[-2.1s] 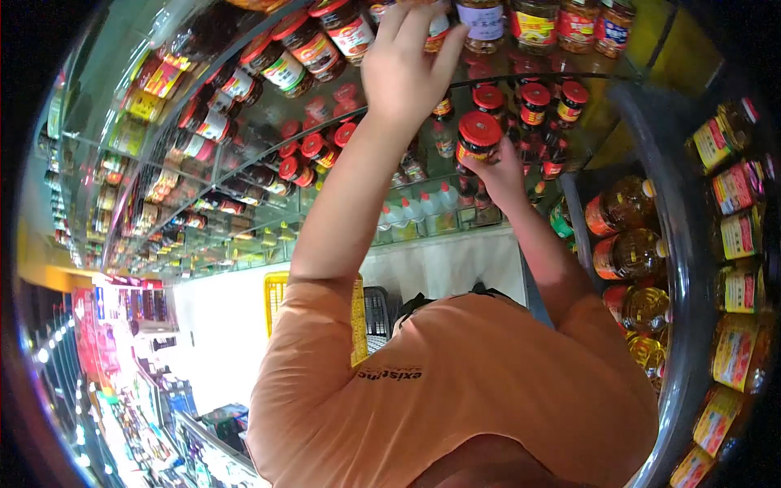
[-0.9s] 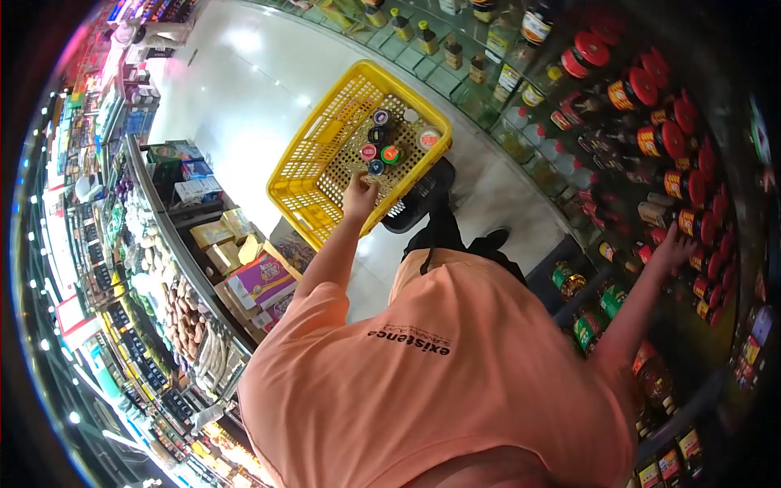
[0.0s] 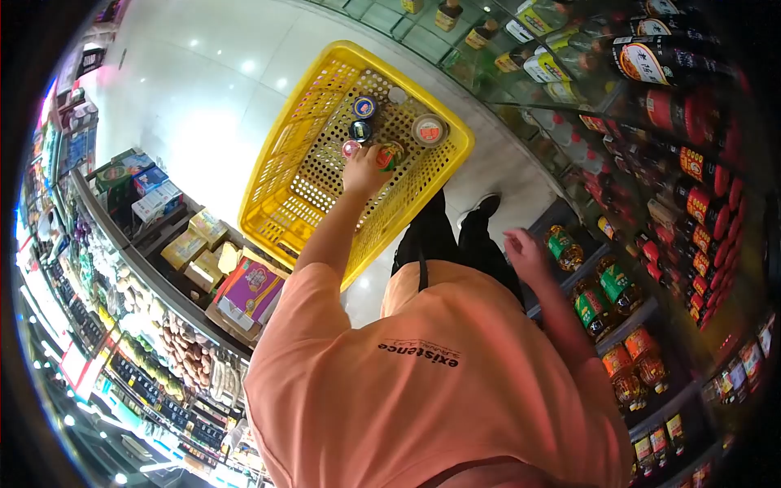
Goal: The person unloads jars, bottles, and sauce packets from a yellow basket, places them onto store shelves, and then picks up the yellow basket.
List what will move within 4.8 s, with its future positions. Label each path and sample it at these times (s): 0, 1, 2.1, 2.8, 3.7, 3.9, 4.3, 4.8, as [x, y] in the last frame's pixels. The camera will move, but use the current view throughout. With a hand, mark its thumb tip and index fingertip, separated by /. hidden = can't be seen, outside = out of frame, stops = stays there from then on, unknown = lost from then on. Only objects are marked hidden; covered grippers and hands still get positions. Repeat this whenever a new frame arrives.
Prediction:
green-lidded jar with green label: [388, 157] [493, 248] [503, 254] [623, 368] [653, 455] [655, 439] [652, 436] [659, 429]
clear-lidded tub of orange pickles: [428, 131] [430, 130] [408, 141] [560, 332] [693, 453] hidden hidden hidden
left hand: [389, 172]/[379, 149] [437, 145]/[415, 116] [417, 161]/[396, 125] [556, 379]/[579, 286] unknown
right hand: [506, 242]/[507, 234] [499, 277]/[484, 229] [506, 278]/[494, 234] [627, 381]/[620, 331] [640, 469]/[674, 447] [643, 454]/[669, 432] [642, 450]/[665, 428] [650, 444]/[672, 422]

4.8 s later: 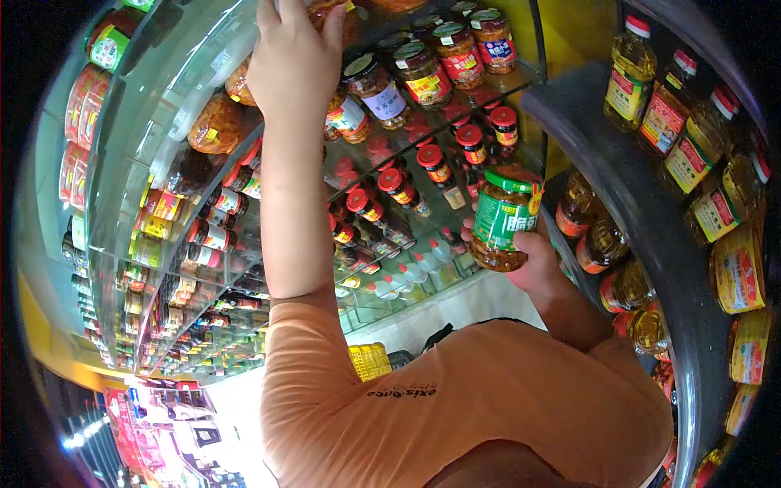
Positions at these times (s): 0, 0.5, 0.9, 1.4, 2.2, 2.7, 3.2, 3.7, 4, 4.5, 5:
green-lidded jar with green label: [504, 218] [486, 220] [466, 225] [318, 249] [119, 307] [130, 291] hidden hidden hidden hidden hidden
clear-lidded tub of orange pickles: [330, 17] [322, 16] [308, 19] [308, 19] hidden hidden hidden hidden hidden hidden hidden
black-lidded jar with black and red label: [346, 383] [346, 383] [346, 383] [346, 383] [346, 383] [346, 383] [346, 383] [346, 383] [345, 379] [320, 381] [284, 367]
left hand: [336, 10]/outside [335, 39]/outside [361, 82]/[320, 37] [323, 282]/[300, 239] [124, 306]/[120, 307] [132, 290]/[130, 288] [159, 337]/[159, 335] [330, 384]/[320, 388] [348, 379]/[339, 383] [314, 386]/[312, 385] [271, 370]/[275, 355]
right hand: [516, 238]/[487, 189] [498, 237]/[468, 195] [478, 243]/[449, 207] [322, 286]/[327, 217] [242, 279]/[236, 271] [246, 277]/[240, 272] [249, 273]/[253, 271] [247, 261]/[260, 260] [254, 253]/[262, 255] [250, 265]/[262, 266] [280, 363]/[289, 359]

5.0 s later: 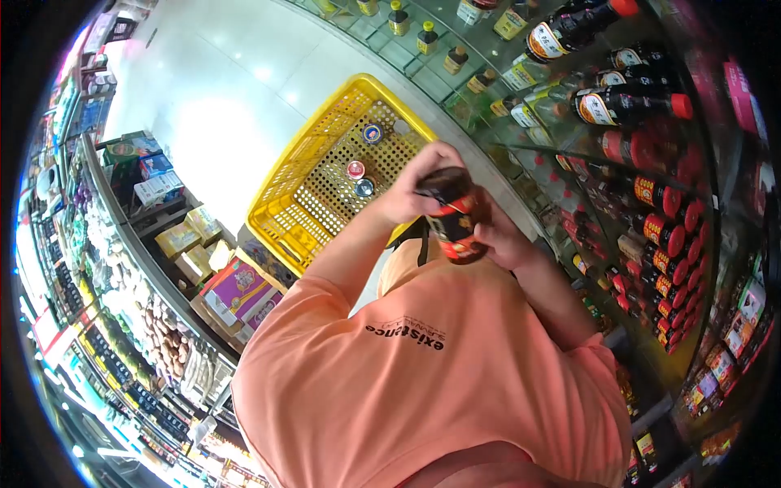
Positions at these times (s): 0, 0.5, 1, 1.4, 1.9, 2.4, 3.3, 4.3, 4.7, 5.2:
black-lidded jar with black and red label: [454, 216] [481, 224] [480, 258] [471, 343] [404, 448] [255, 412] [153, 327] [89, 167] [103, 115] [124, 30]
blue-lidded jar with blue label: [373, 133] [374, 133] [369, 140] [375, 237] [356, 397] [250, 356] [159, 299] [104, 165] [96, 96] hidden
left hand: [437, 206]/[460, 166] [380, 141]/[362, 115] [371, 145]/[350, 138] [344, 262]/[350, 240] [319, 424]/[360, 413] [214, 370]/[220, 359] [141, 308]/[147, 297] [90, 166]/[97, 159] [83, 96]/[91, 89] unknown
right hand: [475, 227]/[459, 190] [469, 249]/[487, 210] [462, 281]/[481, 247] [455, 359]/[472, 332] [408, 456]/[397, 430] [263, 421]/[247, 395] [161, 343]/[151, 317] [90, 185]/[93, 161] [101, 124]/[109, 106] [120, 41]/[134, 22]

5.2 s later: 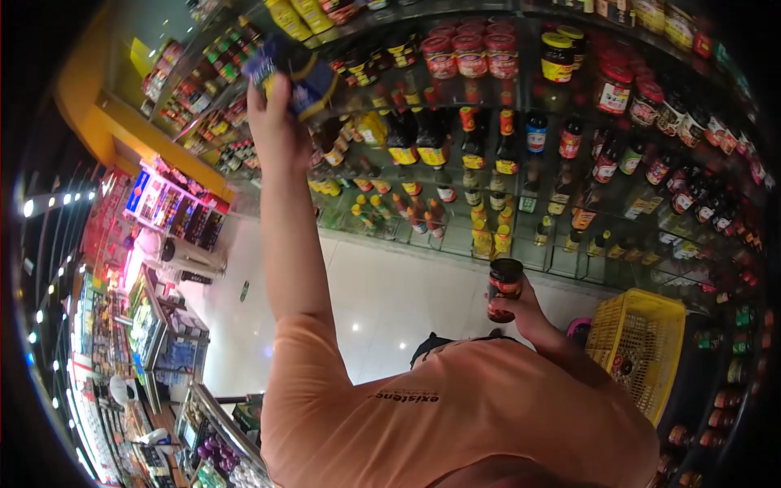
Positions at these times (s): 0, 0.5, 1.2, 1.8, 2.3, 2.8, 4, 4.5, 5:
black-lidded jar with black and red label: [504, 289] [538, 262] [366, 242] [272, 149] [292, 91] [296, 92] [276, 98] hidden hidden
blue-lidded jar with blue label: [293, 76] outside [347, 2] [341, 10] [341, 10] [341, 10] [341, 10] hidden hidden
left hand: [279, 76]/[274, 59] outside [358, 284]/[359, 284] [335, 373]/[337, 376] [324, 334]/[329, 336] [339, 341]/[340, 344] [350, 333]/[353, 335] [391, 354]/[390, 347] [470, 341]/[470, 341]
right hand: [495, 305]/[498, 280] [524, 272]/[535, 250] [366, 254]/[370, 237] [277, 164]/[278, 131] [295, 104]/[302, 83] [296, 105]/[311, 79] [336, 80]/[328, 52] [502, 400]/[507, 392] [539, 426]/[542, 422]

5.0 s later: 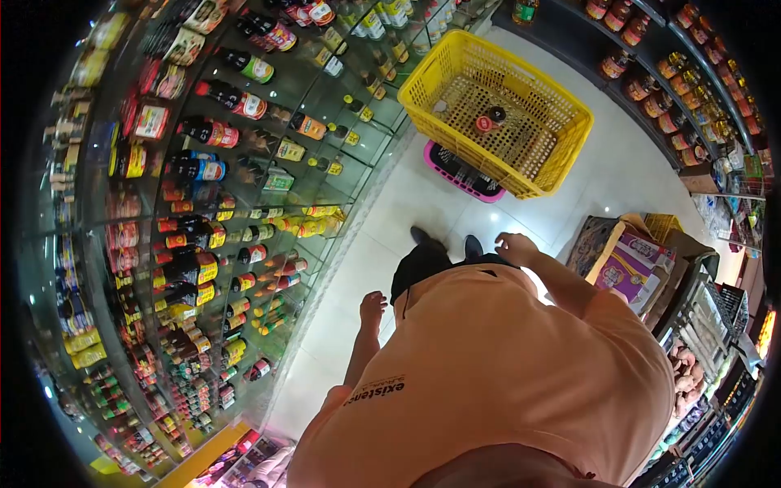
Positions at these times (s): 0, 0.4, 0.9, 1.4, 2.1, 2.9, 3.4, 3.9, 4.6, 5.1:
red-lidded jar of red bean curd: [483, 123] [483, 123] [477, 118] [453, 89] [387, 109] [413, 88] [453, 99] [351, 63] [363, 13] [303, 129]
black-lidded jar with orange and white label: [497, 115] [497, 115] [497, 115] [497, 115] [496, 115] [510, 84] [568, 138] [531, 148] [550, 189] [552, 192]
left hand: [378, 294]/[381, 292] [382, 306]/[381, 305] [348, 219]/[350, 221] [384, 126]/[383, 121] [367, 111]/[391, 111] [395, 94]/[423, 101] [413, 92]/[454, 87] [314, 73]/[357, 56] [301, 28]/[361, 8] [299, 121]/[299, 104]
right hand: [499, 252]/[499, 245] [483, 131]/[486, 122] [472, 126]/[479, 112] [459, 90]/[464, 81] [486, 110]/[505, 102] [515, 72]/[524, 65] [584, 109]/[573, 106] [531, 116]/[526, 118] [554, 159]/[550, 162] [550, 168]/[547, 168]

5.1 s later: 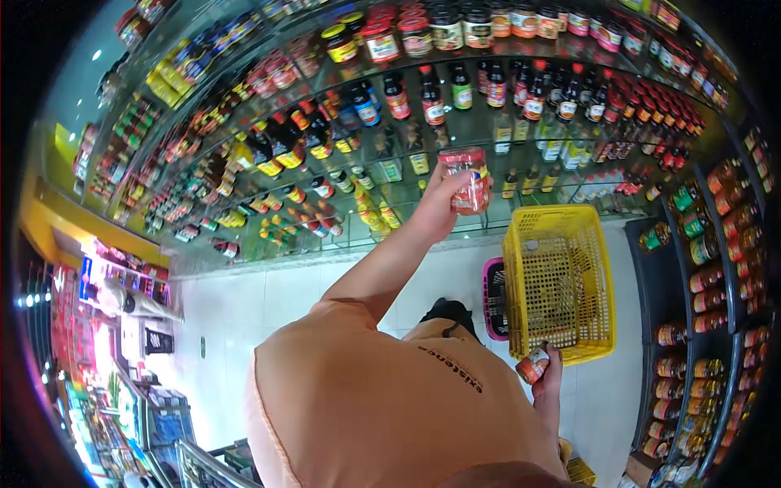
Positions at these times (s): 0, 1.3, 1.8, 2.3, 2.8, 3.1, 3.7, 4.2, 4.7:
red-lidded jar of red bean curd: [465, 181] [287, 78] [296, 80] [296, 80] [296, 80] hidden hidden hidden hidden
black-lidded jar with orange and white label: [535, 364] [460, 245] [477, 307] [557, 380] [611, 202] [548, 33] [516, 28] [525, 32] [727, 331]
left hand: [464, 171]/[471, 161] [296, 74]/[280, 71] [328, 114]/[319, 113] [540, 404]/[582, 379] [624, 228]/[625, 183] [563, 43]/[545, 12] [528, 30]/[507, 9] [539, 30]/[519, 0] [625, 487]/[690, 468]
right hand: [549, 347]/[547, 345] [474, 220]/[477, 221] [496, 292]/[502, 289] [557, 378]/[580, 373] [579, 354]/[601, 339] [561, 350]/[568, 344] [577, 334]/[578, 330] [585, 356]/[583, 351] unknown

